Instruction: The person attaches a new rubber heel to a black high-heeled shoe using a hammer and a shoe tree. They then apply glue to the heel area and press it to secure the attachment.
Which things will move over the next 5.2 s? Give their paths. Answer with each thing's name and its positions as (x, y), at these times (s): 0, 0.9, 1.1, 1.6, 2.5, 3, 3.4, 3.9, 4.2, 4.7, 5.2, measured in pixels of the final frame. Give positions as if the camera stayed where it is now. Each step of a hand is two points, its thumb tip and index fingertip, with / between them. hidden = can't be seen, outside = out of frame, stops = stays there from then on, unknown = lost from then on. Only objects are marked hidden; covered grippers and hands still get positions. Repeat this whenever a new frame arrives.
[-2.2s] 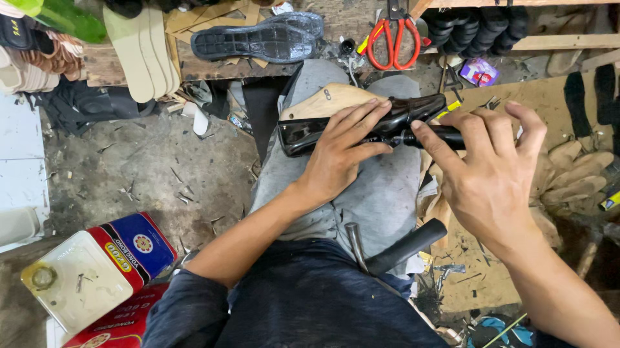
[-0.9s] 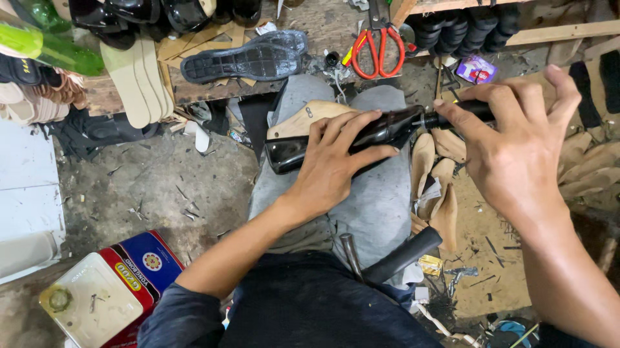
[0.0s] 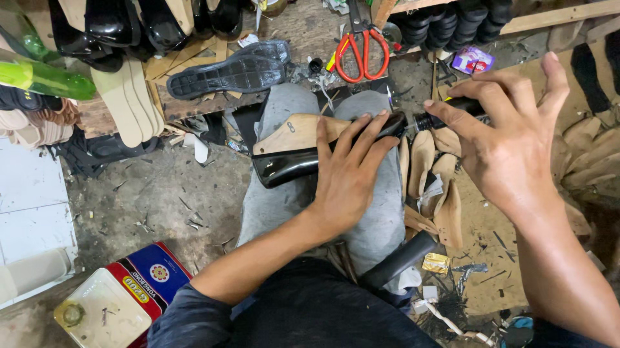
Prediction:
glossy black shoe on wooden last: (312, 147) (307, 144) (328, 131) (305, 132) (275, 123) (251, 115) (254, 113) (270, 107) (296, 106) (283, 83) (270, 86)
small black glue bottle: (448, 114) (442, 110) (441, 99) (370, 79) (305, 63) (304, 74) (319, 85) (344, 90) (356, 95) (354, 32) (323, 23)
black rubber sole with heel: hidden hidden hidden (306, 160) (266, 157) (262, 144) (270, 141) (286, 138) (303, 162) (290, 129) (272, 124)
left hand: (368, 169)/(392, 138) (365, 164)/(386, 138) (351, 159)/(359, 141) (318, 156)/(308, 145) (273, 132)/(248, 116) (255, 133)/(237, 121) (260, 134)/(235, 126) (280, 138)/(267, 125) (288, 141)/(297, 136) (285, 129)/(280, 113) (284, 131)/(268, 121)
right hand: (462, 122)/(437, 112) (444, 120)/(421, 103) (434, 118)/(419, 98) (378, 105)/(338, 87) (321, 78)/(287, 64) (316, 97)/(281, 80) (329, 100)/(293, 84) (358, 101)/(321, 83) (361, 115)/(334, 93) (347, 59)/(349, 16) (321, 36)/outside

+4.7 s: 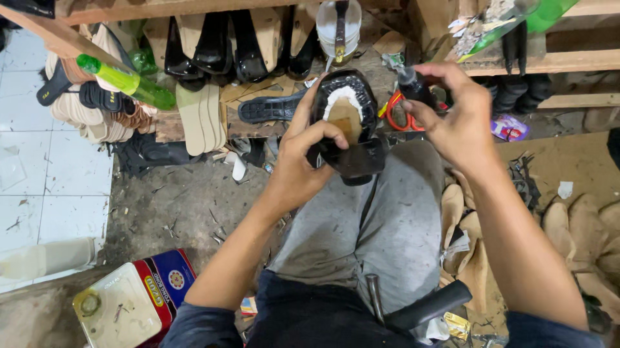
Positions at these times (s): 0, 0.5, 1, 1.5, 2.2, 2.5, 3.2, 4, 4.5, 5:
glossy black shoe on wooden last: (347, 121) (333, 122) (339, 120) (338, 127) (367, 129) (355, 127) (397, 163) outside hidden hidden
small black glue bottle: (415, 89) (377, 76) stops
black rubber sole with heel: (356, 159) (338, 157) (351, 162) (609, 102) hidden hidden outside stops
left hand: (338, 160)/(340, 146) (337, 162)/(325, 150) (345, 178)/(340, 142) (343, 152)/(329, 147) (368, 155)/(336, 137) (358, 150)/(320, 127) (387, 177)/(356, 128) (321, 190)/(316, 170) (275, 240)/(276, 224) (277, 299)/(281, 286)
right hand: (403, 110)/(412, 76) (373, 87)/(371, 57) (368, 163)/(368, 148) outside outside outside (387, 199)/(408, 155) outside outside (604, 66)/outside

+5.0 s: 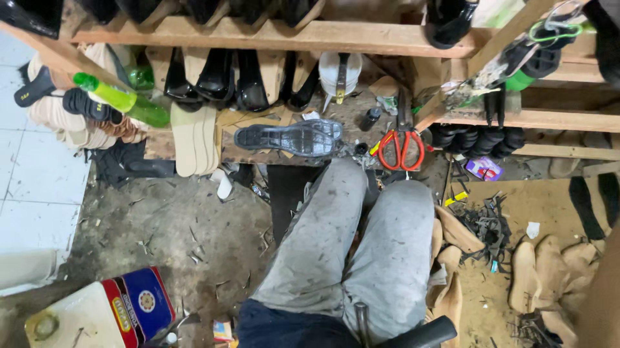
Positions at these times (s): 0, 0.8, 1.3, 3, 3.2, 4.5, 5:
black rubber sole with heel: (289, 137) (289, 137) (292, 140) (377, 227) (385, 237) (436, 228) (435, 213)
glossy black shoe on wooden last: (300, 10) (300, 10) (300, 10) hidden (345, 6) (318, 183) (332, 203)
left hand: (254, 325)/(259, 311) (263, 204)/(267, 180) (281, 147)/(284, 118) outside (333, 40)/outside (323, 155)/(315, 134) (350, 190)/(338, 161)
right hand: (573, 129)/(598, 109) (514, 264)/(523, 256) (455, 279)/(463, 267) (399, 248)/(414, 227) (416, 240)/(433, 213) (438, 223)/(439, 202) (458, 208)/(453, 174)

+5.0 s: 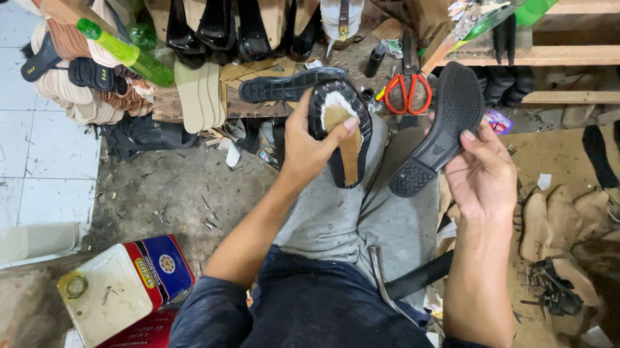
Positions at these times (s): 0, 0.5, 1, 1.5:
black rubber sole with heel: (443, 130) (523, 141) (528, 130) (500, 136)
glossy black shoe on wooden last: (340, 130) (372, 246) (367, 209) (339, 143)
left hand: (357, 126)/(343, 99) (385, 298)/(408, 303) (381, 229)/(390, 210) (351, 145)/(333, 93)
right hand: (466, 137)/(461, 105) (544, 125)/(531, 119) (522, 128)/(509, 114) (489, 134)/(472, 118)

